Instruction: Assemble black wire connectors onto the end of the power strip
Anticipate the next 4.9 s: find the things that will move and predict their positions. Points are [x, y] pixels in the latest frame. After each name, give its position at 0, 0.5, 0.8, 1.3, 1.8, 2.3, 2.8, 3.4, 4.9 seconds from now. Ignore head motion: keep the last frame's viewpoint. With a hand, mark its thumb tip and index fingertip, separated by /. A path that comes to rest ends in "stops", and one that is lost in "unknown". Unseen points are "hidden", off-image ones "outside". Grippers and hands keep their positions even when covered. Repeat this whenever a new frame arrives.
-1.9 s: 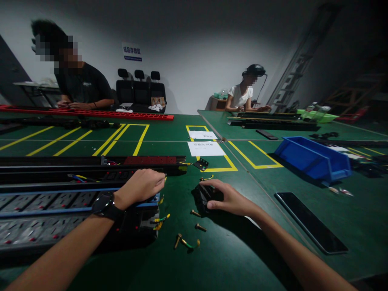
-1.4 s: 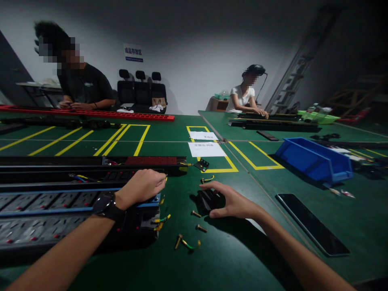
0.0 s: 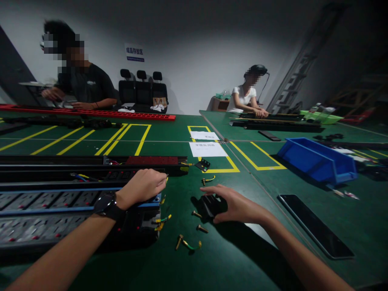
black plastic end cap: [215, 204] [212, 196] [214, 196] [213, 199] [215, 202] [224, 200] [219, 199] [222, 190] [216, 188]
flat black mounting bracket: [207, 208] [206, 207] [205, 205] [205, 205] [206, 206] [215, 203] [211, 199] hidden hidden
right hand: [215, 223]/[199, 190] [207, 202]/[201, 187] [209, 212]/[200, 184] [211, 223]/[199, 185] [213, 218]/[201, 191] [223, 213]/[208, 189] [217, 211]/[204, 188] [218, 200]/[208, 182] [214, 195]/[208, 175]

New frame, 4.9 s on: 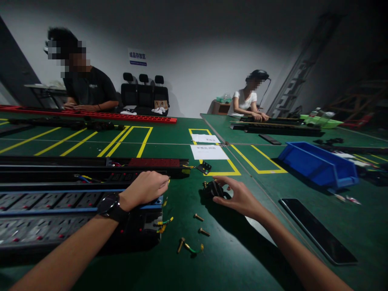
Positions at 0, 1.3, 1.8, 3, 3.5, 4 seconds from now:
short yellow-green wire: [210, 183] [210, 183] [210, 183] hidden hidden [199, 197]
right hand: [216, 198]/[210, 178] [214, 198]/[208, 183] [213, 197]/[209, 186] [208, 202]/[203, 183] [211, 193]/[204, 193] [205, 195]/[198, 195]

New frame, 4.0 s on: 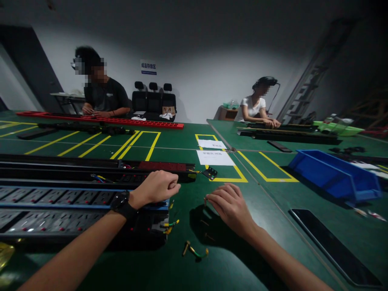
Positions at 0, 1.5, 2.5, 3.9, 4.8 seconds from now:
left hand: [178, 186]/[171, 191] [175, 166]/[172, 172] [178, 195]/[173, 196] [182, 185]/[177, 190] [183, 187]/[174, 194]
right hand: [211, 199]/[205, 200] [211, 203]/[206, 203] [211, 201]/[207, 204] [210, 203]/[206, 207] [196, 261]/[204, 246]

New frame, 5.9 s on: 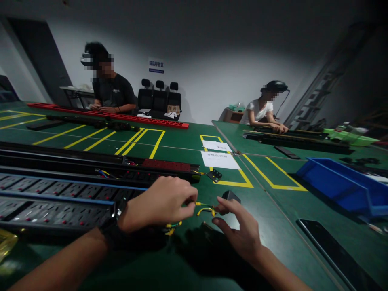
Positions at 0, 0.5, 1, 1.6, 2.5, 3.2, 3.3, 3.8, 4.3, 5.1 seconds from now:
short yellow-green wire: [203, 205] [180, 204] [178, 209] [178, 209] [174, 205] [177, 204] stops
left hand: [189, 204]/[188, 207] [170, 197]/[174, 200] [170, 200]/[175, 202] [170, 201]/[175, 201] [175, 192]/[166, 196] [178, 195]/[169, 203] [177, 195]/[168, 202] [179, 198]/[170, 202] [174, 203]/[172, 203] [174, 203]/[175, 204]
right hand: [217, 214]/[217, 202] [218, 208]/[211, 201] [217, 208]/[210, 202] [216, 208]/[209, 203] [214, 209]/[208, 206] [212, 210]/[207, 210] [213, 209]/[207, 209] [216, 205]/[211, 206] [215, 207]/[209, 209] [223, 197]/[219, 193]

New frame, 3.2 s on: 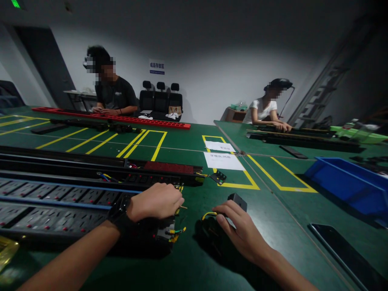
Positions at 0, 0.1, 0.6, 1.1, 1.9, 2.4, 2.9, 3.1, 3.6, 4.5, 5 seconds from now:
flat black mounting bracket: hidden hidden hidden hidden hidden hidden [242, 187] [239, 191] [240, 199] [252, 186] [251, 190]
left hand: [181, 199]/[172, 207] [180, 199]/[171, 206] [182, 202]/[173, 206] [177, 208]/[175, 207] stops
right hand: [218, 215]/[212, 215] [219, 214]/[213, 214] [221, 210]/[217, 210] [220, 212]/[215, 214] [228, 201]/[225, 197] [232, 208]/[229, 191] [238, 196]/[238, 180] [238, 197]/[239, 177] [228, 206]/[227, 184] [254, 180]/[245, 182] [247, 190]/[252, 179]

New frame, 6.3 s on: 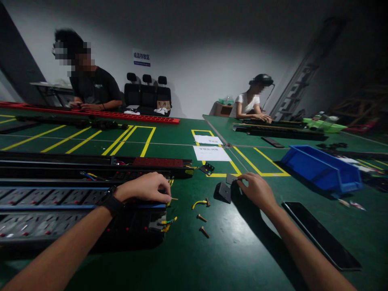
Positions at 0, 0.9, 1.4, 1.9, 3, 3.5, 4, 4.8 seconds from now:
flat black mounting bracket: [232, 179] [240, 172] [194, 205] hidden [211, 210] [223, 181] [216, 194] [198, 202]
right hand: [239, 181]/[236, 180] [241, 171]/[245, 186] [199, 208]/[199, 219] unknown

